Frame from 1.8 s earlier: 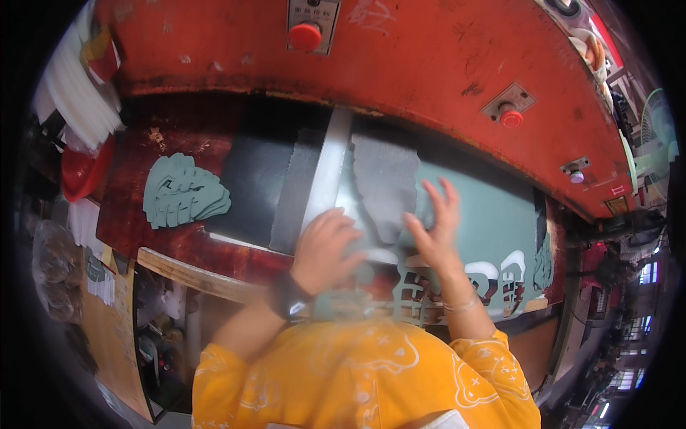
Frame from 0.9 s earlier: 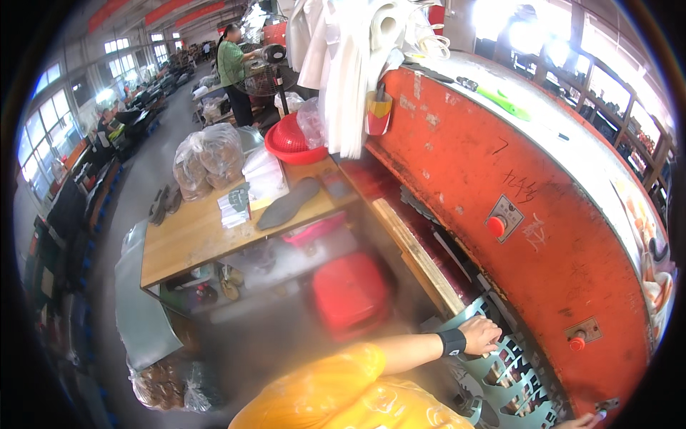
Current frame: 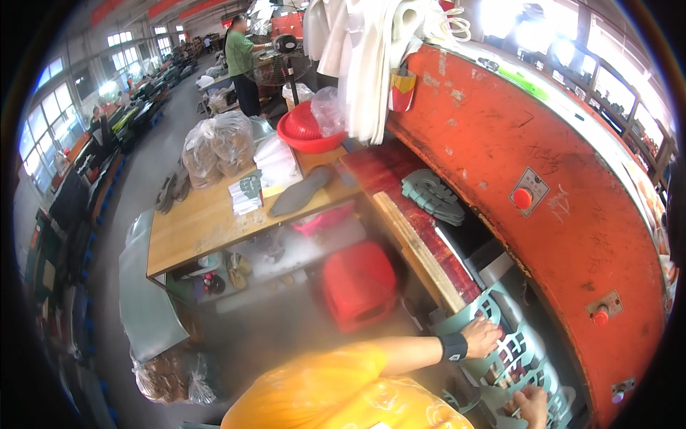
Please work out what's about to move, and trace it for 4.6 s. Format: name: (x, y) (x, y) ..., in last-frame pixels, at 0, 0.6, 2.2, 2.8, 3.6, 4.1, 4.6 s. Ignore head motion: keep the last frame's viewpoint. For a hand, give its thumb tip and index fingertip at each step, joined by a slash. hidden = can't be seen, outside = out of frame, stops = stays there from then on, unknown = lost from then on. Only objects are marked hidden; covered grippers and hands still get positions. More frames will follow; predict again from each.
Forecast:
grey metal cutting die: hidden (501, 323) (534, 345) (532, 329) (532, 329) (532, 329) (521, 349)
large green sheet with cutouts: (514, 359) (497, 373) (525, 362) (550, 357) (544, 347) (539, 356) (526, 377)
dark red sliding press table with wooden edge: (466, 279) (427, 283) (427, 283) (513, 341) (522, 328) (515, 335) (498, 355)
left hand: (494, 344)/(492, 339) (472, 322)/(487, 301) (496, 322)/(512, 297) (501, 354)/(504, 352) (517, 340)/(516, 335) (480, 370)/(483, 363) (497, 330)/(515, 318)
right hand: (517, 394)/(525, 388) (462, 347)/(499, 325) (510, 357)/(533, 342) unknown

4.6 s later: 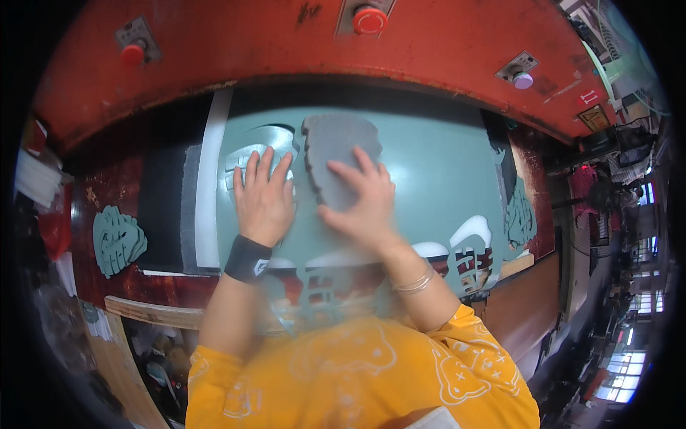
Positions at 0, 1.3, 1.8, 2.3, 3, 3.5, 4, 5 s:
grey metal cutting die: (340, 159) (407, 157) (403, 174) (403, 174) (403, 174) (406, 206) (464, 229) (469, 194)
large green sheet with cutouts: (359, 209) (359, 209) (367, 207) (395, 232) (392, 243) (408, 265) stops
dark red sliding press table with wooden edge: (311, 209) (311, 209) (337, 219) (368, 241) (377, 257) (388, 270) (394, 273) (394, 273)
left hand: (285, 186)/(285, 156) (339, 219)/(339, 200) (366, 283)/(369, 253) (372, 267)/(358, 228) (362, 277)/(362, 245) (386, 330)/(390, 312) (389, 331)/(392, 310) (413, 290)/(418, 258)
right hand: (326, 210)/(334, 164) (390, 199)/(398, 169) (516, 108)/(542, 107) (472, 208)/(480, 186) (425, 273)/(428, 254) (382, 256)/(399, 203) (467, 260)/(465, 214) (461, 236)/(468, 204)

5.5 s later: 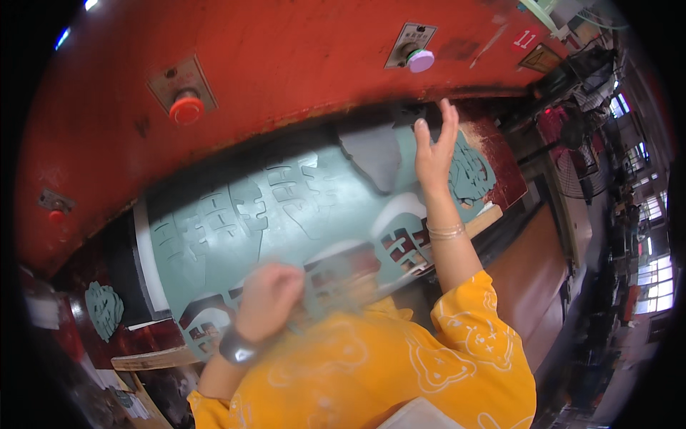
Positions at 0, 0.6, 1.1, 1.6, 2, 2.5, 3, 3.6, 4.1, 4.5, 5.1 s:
grey metal cutting die: (372, 153) (372, 153) (372, 153) (372, 153) (384, 205) (451, 219) (480, 227) (481, 243) stops
large green sheet with cutouts: (295, 231) (318, 279) (324, 274) (329, 270) (360, 312) (360, 312) (360, 312) (360, 312) (360, 312) (365, 308) (338, 315)
bunch of green cut pieces: hidden hidden hidden hidden hidden hidden hidden hidden (395, 263) (371, 244) (351, 344)
dark red sliding press table with wooden edge: (289, 236) (298, 257) (309, 226) (309, 223) (293, 260) stops
left hand: (300, 284)/(300, 276) (297, 297)/(287, 299) (286, 294)/(280, 300) (302, 333)/(294, 333) (389, 336)/(397, 318) (402, 324)/(411, 300) (418, 321)/(423, 288) (428, 315)/(429, 296) (386, 258)/(390, 235) (336, 239)/(344, 212) (370, 371)/(389, 351)
right hand: (415, 122)/(441, 100) (427, 201)/(429, 191) (380, 252)/(386, 245) (414, 249)/(408, 242) (375, 261)/(392, 223) (470, 242)/(459, 219) (481, 247)/(485, 220) (450, 254)/(448, 244) (423, 279)/(432, 268) (440, 247)/(429, 245) (443, 236)/(429, 235)

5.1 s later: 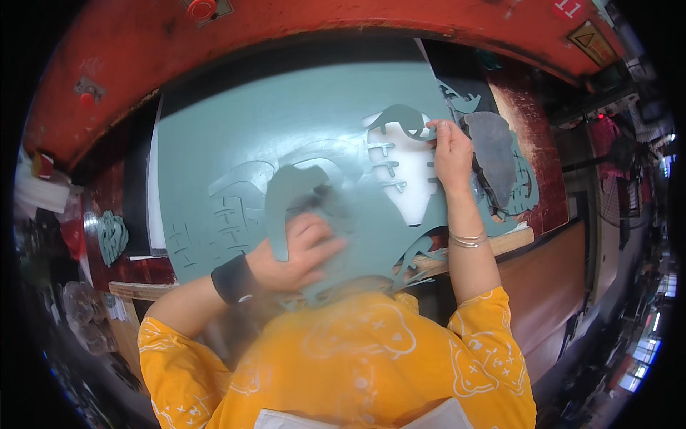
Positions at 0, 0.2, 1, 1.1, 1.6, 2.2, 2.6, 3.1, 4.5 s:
large green sheet with cutouts: (305, 182) (301, 185) (301, 185) (298, 189) (296, 192) (303, 191) (307, 185) (280, 186) (280, 186)
bunch of green cut pieces: (300, 204) (319, 221) (276, 113) (273, 107) (181, 71) (289, 250) (288, 248) (229, 152) (231, 245)
left hand: (314, 259)/(342, 234) (322, 248)/(351, 227) (236, 84)/(265, 77) (245, 80)/(275, 72) (128, 68)/(147, 43) (256, 264)/(282, 245) (256, 262)/(280, 248) (173, 149)/(194, 129) (189, 267)/(185, 242)
right hand: (442, 122)/(429, 125) (440, 124)/(429, 126) (341, 131)/(351, 138) (336, 132)/(349, 137) (373, 128)/(385, 143) (377, 127)/(388, 144) (376, 128)/(388, 144) (226, 175)/(235, 147) (211, 268)/(215, 274)

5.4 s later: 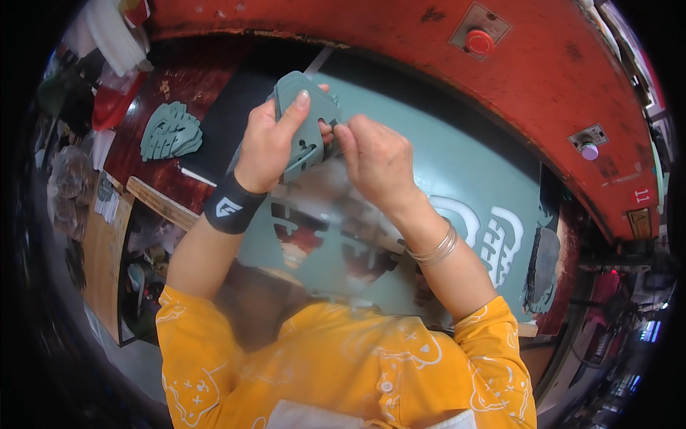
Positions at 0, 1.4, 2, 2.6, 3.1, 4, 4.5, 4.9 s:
grey metal cutting die: (543, 264) (546, 251) (545, 254) (435, 169) (424, 167) (347, 118) (358, 98) (358, 98)
large green sheet with cutouts: (413, 209) (386, 190) (413, 196) (394, 176) (389, 183) (409, 180) (416, 159) (422, 147)
bunch of green cut pieces: (304, 120) (169, 131) stops
dark red sliding press table with wooden edge: (359, 193) (359, 193) (359, 193) (359, 193) (359, 193) (359, 193) (361, 163) (365, 146)
left hand: (301, 91)/(322, 89) (328, 140)/(330, 101) (327, 163)/(329, 129) (351, 193)/(343, 155) (320, 197)/(319, 170) (317, 193)/(313, 174) (353, 214)/(354, 206) (380, 152)/(368, 141)
right hand: (339, 130)/(353, 138) (541, 261)/(553, 257) (537, 260)/(547, 246) (426, 204)/(440, 167) (420, 202)/(431, 167) (329, 150)/(342, 117) (588, 147)/(607, 160) (563, 157)/(578, 159)

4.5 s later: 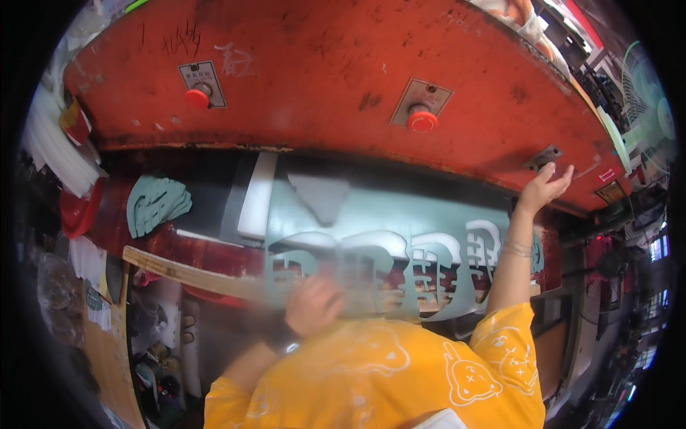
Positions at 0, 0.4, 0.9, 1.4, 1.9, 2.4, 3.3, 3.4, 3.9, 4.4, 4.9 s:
grey metal cutting die: (319, 197) (319, 197) (319, 197) (319, 197) (309, 230) (362, 235) (379, 204) stops
large green sheet with cutouts: (386, 236) (388, 220) (387, 226) (380, 244) (387, 273) (387, 273) (377, 239) (379, 237) (389, 216) (389, 224) (385, 245)
dark red sliding press table with wooden edge: (332, 231) (332, 214) (320, 213) (321, 234) (320, 267) (320, 267) (336, 238) (338, 235) (350, 209) (352, 217) (345, 243)
left hand: (341, 298)/(341, 292) (350, 233)/(336, 225) (350, 230)/(338, 223) (339, 281)/(329, 268) (276, 266)/(272, 241) (323, 272)/(314, 237) (338, 273)/(340, 262) (358, 292)/(359, 283) (369, 237)/(360, 227) (362, 233)/(356, 229) (344, 272)/(344, 261)
right hand: (546, 160)/(567, 163) (524, 180)/(538, 173) (409, 260)/(416, 226) (367, 225)/(373, 187) (300, 268)/(305, 226) (372, 252)/(372, 205) (489, 174)/(514, 161) (532, 154)/(555, 155) (451, 221)/(455, 202) (407, 252)/(413, 232) (369, 222)/(389, 179)

